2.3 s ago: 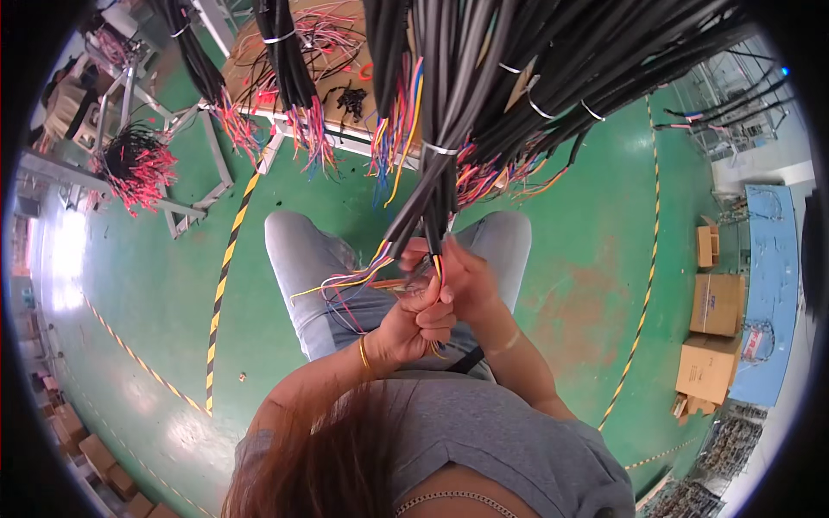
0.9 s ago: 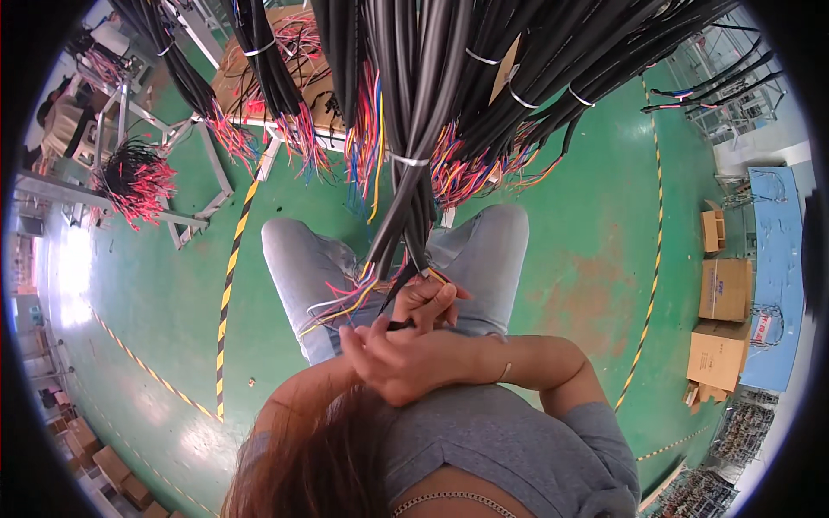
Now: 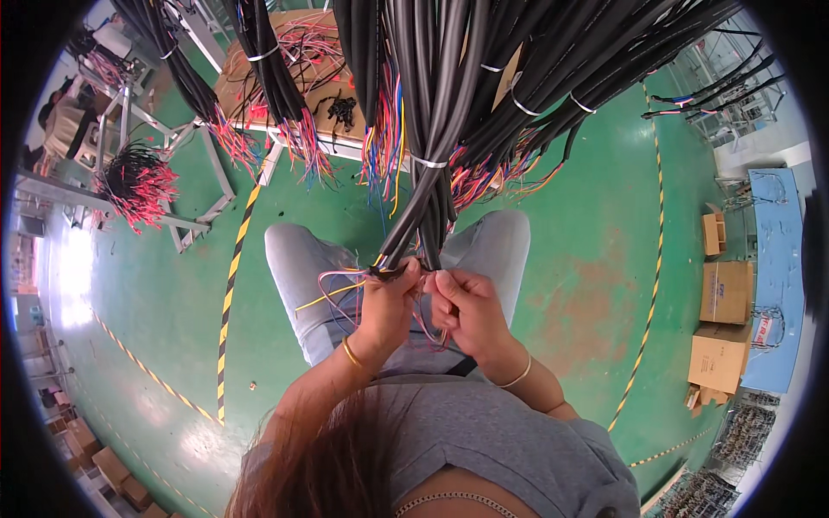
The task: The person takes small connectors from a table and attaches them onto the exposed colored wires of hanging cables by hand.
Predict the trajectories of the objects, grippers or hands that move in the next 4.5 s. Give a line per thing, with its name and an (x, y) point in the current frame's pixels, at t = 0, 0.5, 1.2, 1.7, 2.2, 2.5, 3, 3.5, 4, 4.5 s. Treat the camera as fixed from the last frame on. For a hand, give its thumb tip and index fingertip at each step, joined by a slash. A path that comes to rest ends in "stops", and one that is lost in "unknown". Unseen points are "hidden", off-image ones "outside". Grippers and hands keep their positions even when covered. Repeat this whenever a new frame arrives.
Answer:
black cable with colored wires: (430, 249) (404, 254) (368, 261) (373, 263) (374, 264) (383, 282) (403, 300) (420, 272) hidden hidden
tied bundle of black cables: (430, 163) (452, 184) (390, 165) (393, 167) (390, 169) (403, 181) (422, 197) (418, 123) stops
black sheath strip: (386, 272) (450, 284) hidden hidden hidden hidden (441, 322) (400, 310) (360, 185) (365, 118)
left hand: (416, 264)/(430, 267) (439, 305)/(469, 288) (373, 290)/(388, 293) (363, 286)/(389, 323) (361, 291)/(384, 323) (347, 301)/(345, 336) (364, 319)/(360, 358) (440, 321)/(451, 318) (459, 258)/(464, 275) (521, 261)/(527, 251)
right hand: (450, 274)/(439, 293) (427, 295)/(413, 322) (387, 340)/(386, 327) (398, 270)/(378, 279) (383, 274)/(365, 290) (397, 295)/(417, 318) (490, 328)/(509, 342) (407, 385)/(392, 370) (403, 215)/(395, 197) (380, 101)/(381, 101)

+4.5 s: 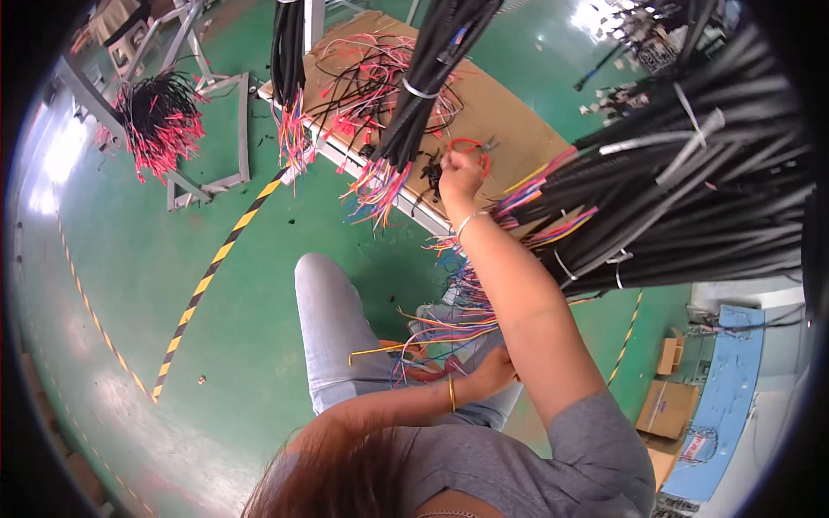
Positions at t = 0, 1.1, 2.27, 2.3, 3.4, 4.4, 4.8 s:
black cable with colored wires: hidden hidden (482, 337) (484, 340) (477, 371) (468, 363) (461, 354)
left hand: (534, 361)/(540, 353) (475, 329)/(484, 324) (415, 319)/(424, 306) (424, 332)/(436, 319) (469, 389)/(467, 378) (461, 384)/(458, 380) (457, 378)/(452, 379)
right hand: (457, 162)/(457, 162) (396, 171)/(408, 165) (484, 385)/(462, 385) (487, 388)/(464, 388) (492, 421)/(496, 406) (478, 416)/(479, 402) (458, 414)/(466, 403)

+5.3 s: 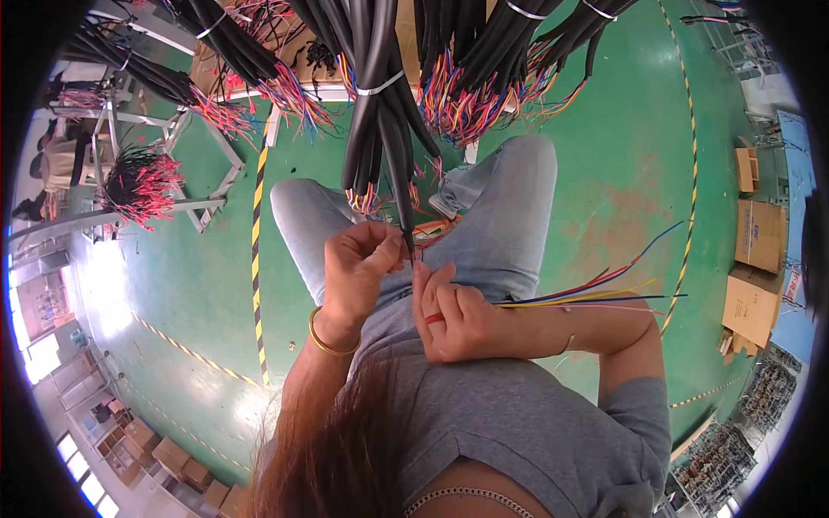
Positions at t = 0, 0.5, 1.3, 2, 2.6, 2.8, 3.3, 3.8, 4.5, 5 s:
black cable with colored wires: (405, 218) (408, 212) (406, 214) (411, 219) (418, 222) (415, 231) (419, 229) (408, 235) (409, 210) (411, 204)
left hand: (400, 241)/(404, 245) (411, 237)/(412, 238) (401, 243)/(400, 238) (385, 235)/(386, 222) (417, 248)/(416, 244) (422, 265)/(410, 261) (420, 261)/(418, 254) (419, 274)/(413, 270) (414, 236)/(427, 223) (417, 264)/(443, 248)
right hand: (452, 288)/(436, 269) (452, 283)/(437, 264) (454, 294)/(437, 274) (469, 287)/(449, 273) (471, 299)/(455, 281) (464, 302)/(452, 291) (463, 300)/(457, 288) (467, 295)/(460, 276) (439, 282)/(431, 271) (430, 218)/(417, 234)

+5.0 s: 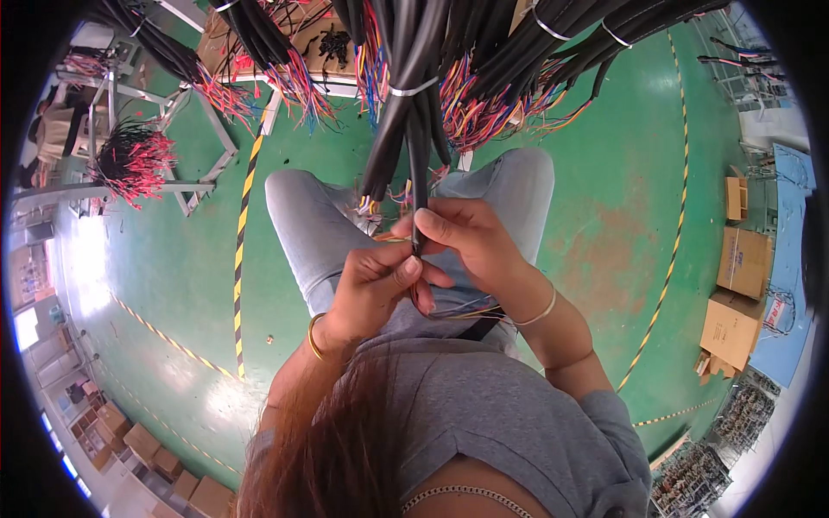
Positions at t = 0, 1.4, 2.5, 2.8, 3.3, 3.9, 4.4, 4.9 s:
black cable with colored wires: (420, 201) (421, 202) (413, 238) (419, 262) (424, 250) (422, 201) (434, 223) (388, 194)
left hand: (420, 261)/(445, 247) (408, 264)/(442, 274) (416, 268)/(440, 271) (427, 274)/(449, 276) (440, 266)/(439, 273) (414, 258)/(439, 265) (389, 282)/(408, 297) (372, 247)/(386, 251)
right hand: (438, 217)/(422, 231) (466, 257)/(449, 245) (436, 242)/(418, 229) (429, 255)/(422, 244) (412, 245)/(406, 237) (439, 197)/(391, 218) (473, 290)/(499, 284) (432, 229)/(421, 223)

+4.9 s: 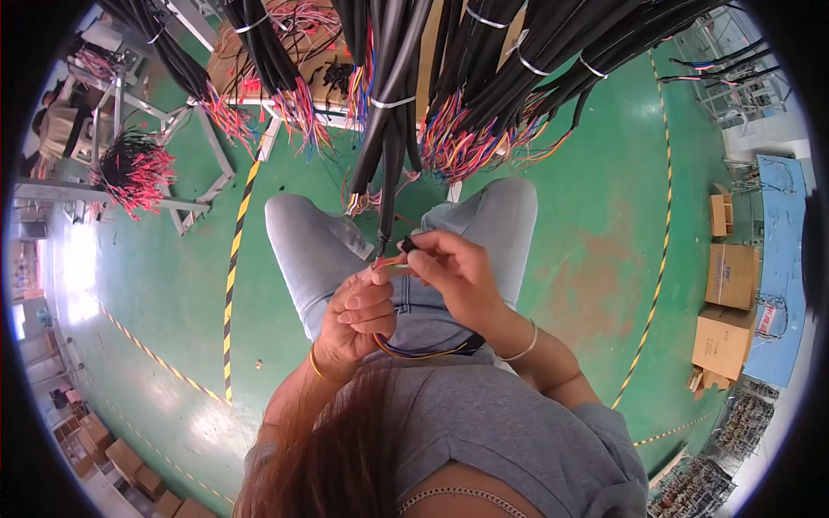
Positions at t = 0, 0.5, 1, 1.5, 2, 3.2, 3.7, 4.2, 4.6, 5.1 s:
black cable with colored wires: (386, 220) (415, 246) (385, 231) (407, 229) (409, 244) (448, 229) (426, 230) (421, 243) (424, 238) (411, 233)
small black connector: (407, 245) (419, 241) (434, 236) (417, 241) hidden hidden (426, 241) (422, 260) (426, 247) (413, 248)
left hand: (370, 270)/(384, 273) (414, 301)/(423, 302) (369, 278)/(388, 293) (410, 290)/(426, 297) (432, 305)/(437, 302) (426, 299)/(430, 267) (422, 280)/(443, 292) (412, 293)/(425, 317) (410, 273)/(403, 261) (401, 255)/(409, 263)
right hand: (426, 253)/(416, 248) (418, 277)/(445, 286) (453, 252)/(440, 229) (425, 233)/(431, 249) (424, 250)/(425, 263) (469, 249)/(484, 261) (458, 262)/(439, 260) (436, 287)/(417, 281) (432, 285)/(426, 274) (425, 289)/(426, 279)

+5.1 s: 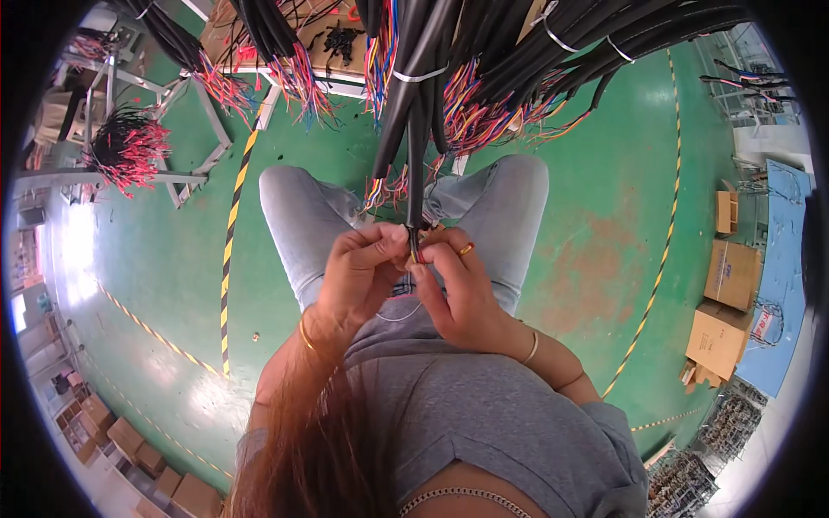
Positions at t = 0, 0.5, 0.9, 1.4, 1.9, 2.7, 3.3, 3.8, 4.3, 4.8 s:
black cable with colored wires: (414, 211) (419, 220) (414, 227) (443, 204) (437, 207) (446, 194) (459, 181) (481, 159) (478, 163) (473, 159)
small black connector: (416, 227) (423, 241) (419, 250) (445, 220) (440, 226) (449, 207) (462, 206) (479, 185) (475, 185) (469, 179)
left hand: (403, 234)/(411, 242) (413, 245)/(416, 254) (418, 262)/(414, 274) (413, 254)/(412, 260) (429, 233)/(437, 227) (431, 236)/(437, 228) (358, 152)/(360, 144) (392, 111)/(400, 110) (352, 136)/(363, 147) (382, 111)/(385, 108)
right hand: (427, 271)/(428, 261) (446, 269)/(442, 266) (450, 263)/(441, 261) (470, 247)/(452, 267) (462, 252)/(447, 280) (460, 256)/(442, 262) (471, 257)/(459, 261) (483, 222)/(474, 231) (471, 216)/(464, 224) (470, 212)/(464, 223)

